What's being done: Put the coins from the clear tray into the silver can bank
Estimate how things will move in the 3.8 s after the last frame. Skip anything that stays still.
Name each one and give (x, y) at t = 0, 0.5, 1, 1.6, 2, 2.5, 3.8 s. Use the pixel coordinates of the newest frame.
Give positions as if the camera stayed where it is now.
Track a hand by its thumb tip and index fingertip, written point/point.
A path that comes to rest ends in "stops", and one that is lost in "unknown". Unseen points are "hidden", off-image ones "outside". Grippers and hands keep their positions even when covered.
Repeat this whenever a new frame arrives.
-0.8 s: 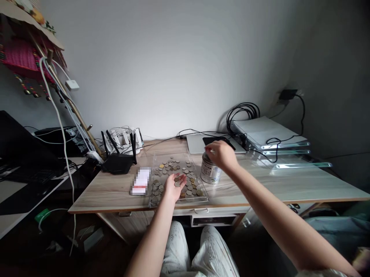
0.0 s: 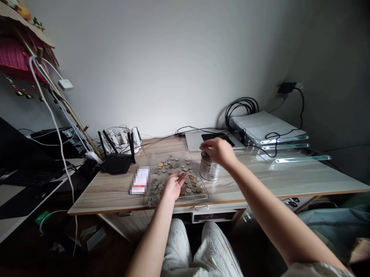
silver coin: hidden (184, 170) (195, 154) (209, 148) hidden hidden hidden
silver coin: hidden hidden hidden hidden (176, 175) (211, 147) hidden
left hand: (180, 177)/(180, 172) (181, 174)/(182, 170) (180, 173)/(184, 170) (177, 171)/(182, 169) (174, 170)/(180, 169) (178, 172)/(185, 169) (173, 197)/(178, 198)
right hand: (203, 150)/(200, 149) (191, 164)/(189, 163) (198, 155)/(195, 155) (212, 147)/(210, 147) (179, 183)/(179, 183) (213, 147)/(212, 147) (197, 194)/(191, 196)

